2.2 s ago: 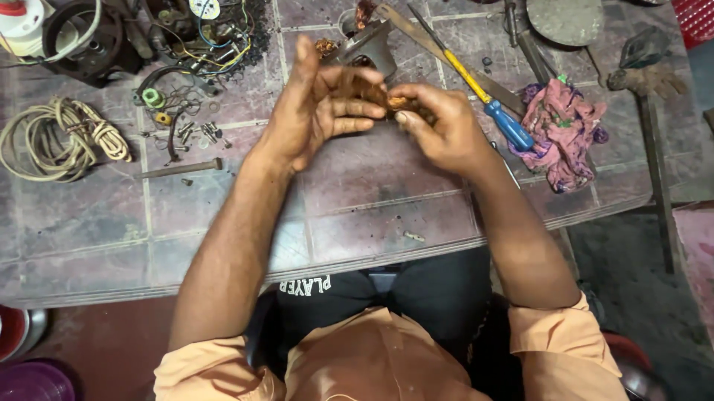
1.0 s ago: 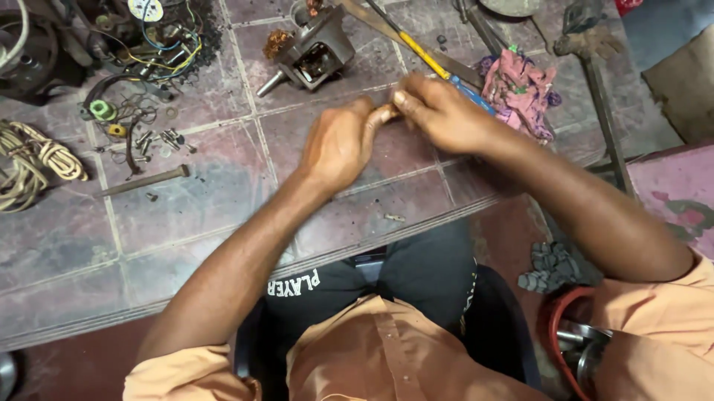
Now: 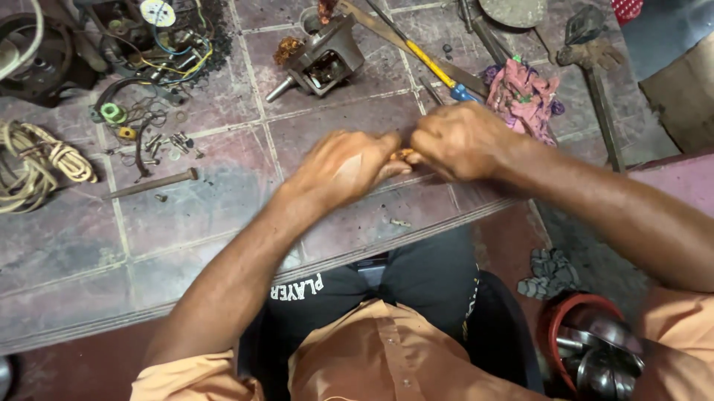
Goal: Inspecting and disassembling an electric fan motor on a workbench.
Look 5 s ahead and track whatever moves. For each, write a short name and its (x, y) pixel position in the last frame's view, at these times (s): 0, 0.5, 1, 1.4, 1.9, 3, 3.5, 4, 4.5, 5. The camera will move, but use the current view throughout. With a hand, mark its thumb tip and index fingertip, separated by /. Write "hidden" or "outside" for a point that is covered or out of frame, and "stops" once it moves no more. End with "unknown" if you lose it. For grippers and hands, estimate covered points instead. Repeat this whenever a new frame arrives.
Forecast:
twisted copper wire bundle: (404, 154) (395, 91) (406, 153) (413, 147) (396, 95) (398, 121) (406, 123) (392, 122) (392, 123) (388, 117)
left hand: (410, 169)/(389, 155) (386, 104)/(379, 121) (404, 150)/(388, 176) (411, 163)/(388, 150) (373, 92)/(376, 128) (386, 120)/(385, 143) (401, 123)/(391, 126) (384, 117)/(377, 123) (391, 132)/(382, 124) (387, 123)/(377, 122)
right hand: (414, 158)/(428, 145) (420, 135)/(424, 96) (414, 138)/(401, 119) (413, 145)/(419, 160) (412, 125)/(409, 96) (418, 131)/(405, 96) (408, 134)/(411, 121) (402, 131)/(398, 121) (402, 135)/(397, 123) (399, 129)/(395, 116)

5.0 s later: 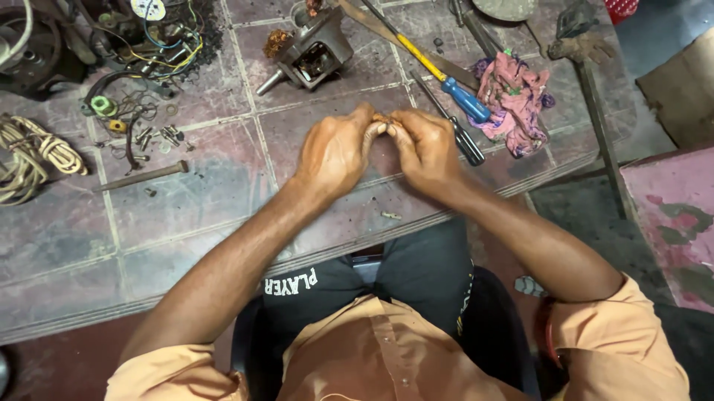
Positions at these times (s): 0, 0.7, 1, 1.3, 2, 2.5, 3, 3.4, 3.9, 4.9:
twisted copper wire bundle: (380, 118) (395, 132) (407, 154) (380, 103) (426, 121) (407, 137) (365, 75) (389, 79) (414, 128) (367, 91)
left hand: (380, 124)/(370, 124) (405, 145)/(388, 143) (401, 161)/(392, 152) (369, 108)/(370, 128) (403, 138)/(385, 160) (402, 161)/(374, 156) (355, 96)/(357, 119) (375, 104)/(382, 126) (404, 152)/(386, 144) (349, 95)/(346, 97)
right hand: (392, 130)/(388, 117) (410, 133)/(407, 118) (414, 152)/(417, 161) (406, 130)/(389, 97) (449, 110)/(460, 91) (437, 137)/(434, 164) (416, 105)/(445, 51) (413, 91)/(408, 66) (428, 127)/(448, 127) (400, 147)/(433, 93)

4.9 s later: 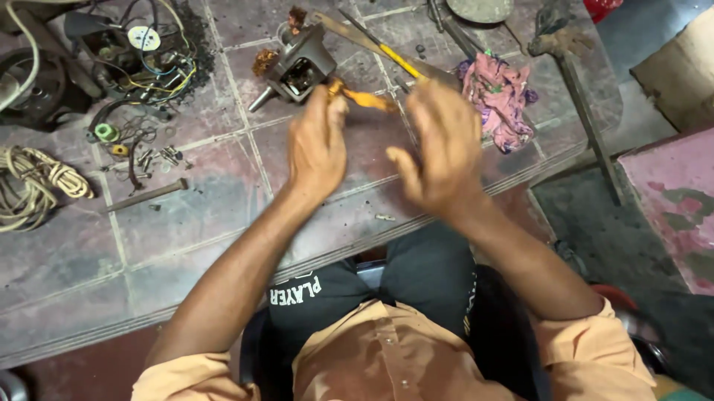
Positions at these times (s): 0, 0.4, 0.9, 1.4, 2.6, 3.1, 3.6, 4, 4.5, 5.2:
twisted copper wire bundle: (357, 97) (364, 103) (377, 136) (362, 106) (359, 119) (392, 162) (398, 150) (382, 153) (379, 137) (397, 140)
left hand: (340, 102)/(337, 104) (351, 104)/(356, 119) (390, 152)/(357, 154) (360, 117)/(360, 101) (372, 121)/(368, 156) (386, 137)/(383, 176) (391, 168)/(382, 145) (394, 175)/(366, 144) (363, 127)/(363, 151) (392, 162)/(371, 140)
right hand: (388, 146)/(414, 93) (380, 112)/(385, 98) (402, 146)/(393, 170) (386, 117)/(373, 141) (383, 108)/(375, 141) (391, 161)/(430, 151) (392, 113)/(393, 155) (381, 130)/(391, 164) (385, 107)/(396, 148) (393, 109)/(399, 157)

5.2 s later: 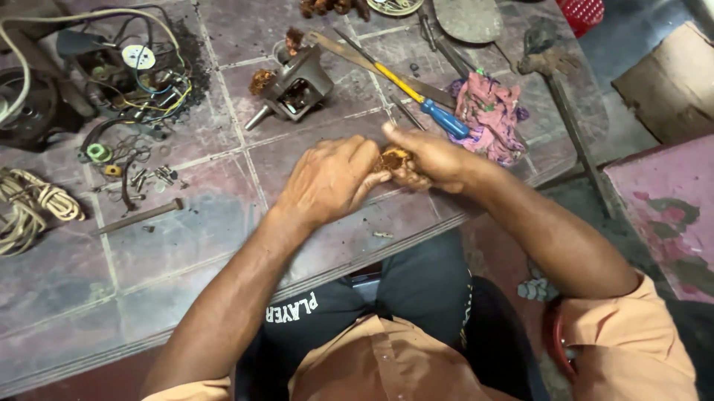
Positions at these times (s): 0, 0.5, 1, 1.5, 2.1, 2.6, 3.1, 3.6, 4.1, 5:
twisted copper wire bundle: (393, 158) (388, 189) (386, 172) (368, 147) (361, 158) (351, 176) (374, 165) (368, 172) (365, 170) (378, 137)
left hand: (388, 180)/(367, 159) (391, 190)/(360, 171) (379, 171)/(348, 177) (351, 140)/(340, 153) (349, 152)/(331, 167) (343, 145)/(353, 173) (372, 177)/(340, 171) (388, 180)/(349, 170) (355, 149)/(359, 177) (354, 142)/(359, 130)
right hand: (387, 127)/(394, 174) (377, 159)/(401, 208) (390, 147)/(392, 186) (380, 114)/(371, 160) (371, 131)/(389, 170) (355, 174)/(388, 172) (375, 126)/(376, 181) (371, 142)/(393, 180) (373, 144)/(383, 169) (407, 113)/(393, 127)

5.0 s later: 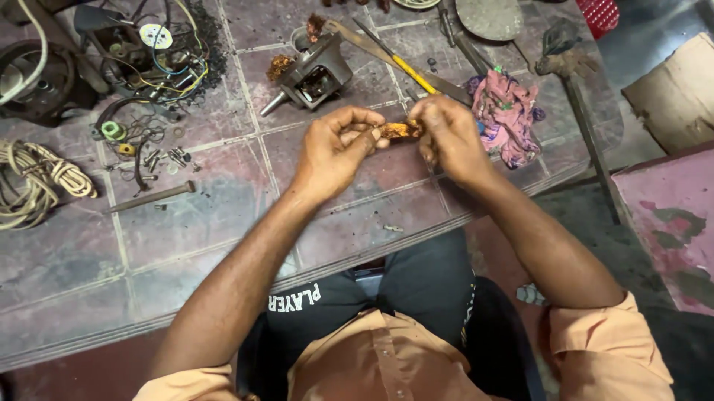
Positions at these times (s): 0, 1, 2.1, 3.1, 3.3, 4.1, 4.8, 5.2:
twisted copper wire bundle: (398, 130) (400, 146) (395, 122) hidden hidden hidden hidden hidden
grey fan motor with shaft and copper windings: (315, 76) (315, 76) (315, 76) (315, 76) (315, 76) (315, 76) (325, 81) (380, 118)
left hand: (374, 134)/(380, 121) (396, 153)/(377, 150) (369, 113)/(370, 136) (393, 153)/(383, 143) (391, 155)/(382, 145) (382, 145)/(371, 135) (309, 103)/(299, 62) (352, 151)/(381, 123)
right hand: (430, 107)/(414, 121) (417, 142)/(402, 159) (406, 141)/(422, 88) outside outside (354, 36)/(357, 15) (417, 64)/(429, 29) (417, 98)/(413, 62)

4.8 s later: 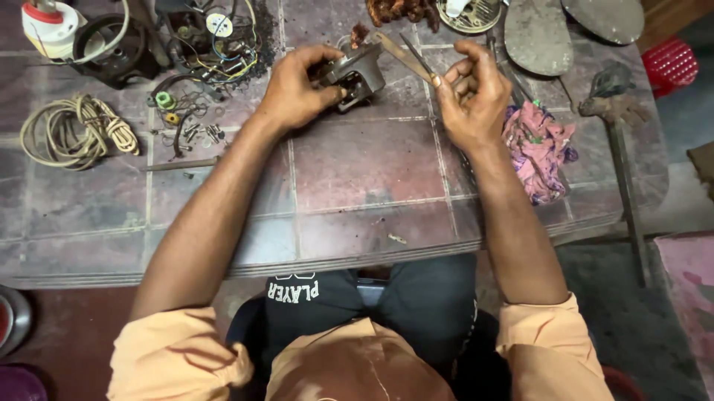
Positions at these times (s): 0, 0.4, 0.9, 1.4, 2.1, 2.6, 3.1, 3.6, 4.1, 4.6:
grey fan motor with shaft and copper windings: (355, 77) (395, 116) (388, 137) (385, 139) (387, 136) (392, 152) (403, 152) (401, 153) (403, 156) (404, 160)
left hand: (338, 95)/(337, 57) (365, 143)/(396, 122) (385, 186)/(391, 87) (395, 179)/(381, 95) (400, 177)/(383, 88) (396, 161)/(366, 142) (397, 171)/(391, 110) (407, 173)/(397, 123) (408, 173)/(393, 119) (406, 147)/(408, 116)
right hand: (442, 76)/(458, 45) (436, 107)/(438, 73) (421, 116)/(415, 106) (395, 135)/(405, 119) (425, 107)/(424, 91) (413, 135)/(406, 110) (398, 157)/(410, 109) (400, 131)/(406, 115) (466, 83)/(429, 81) (439, 100)/(417, 100)

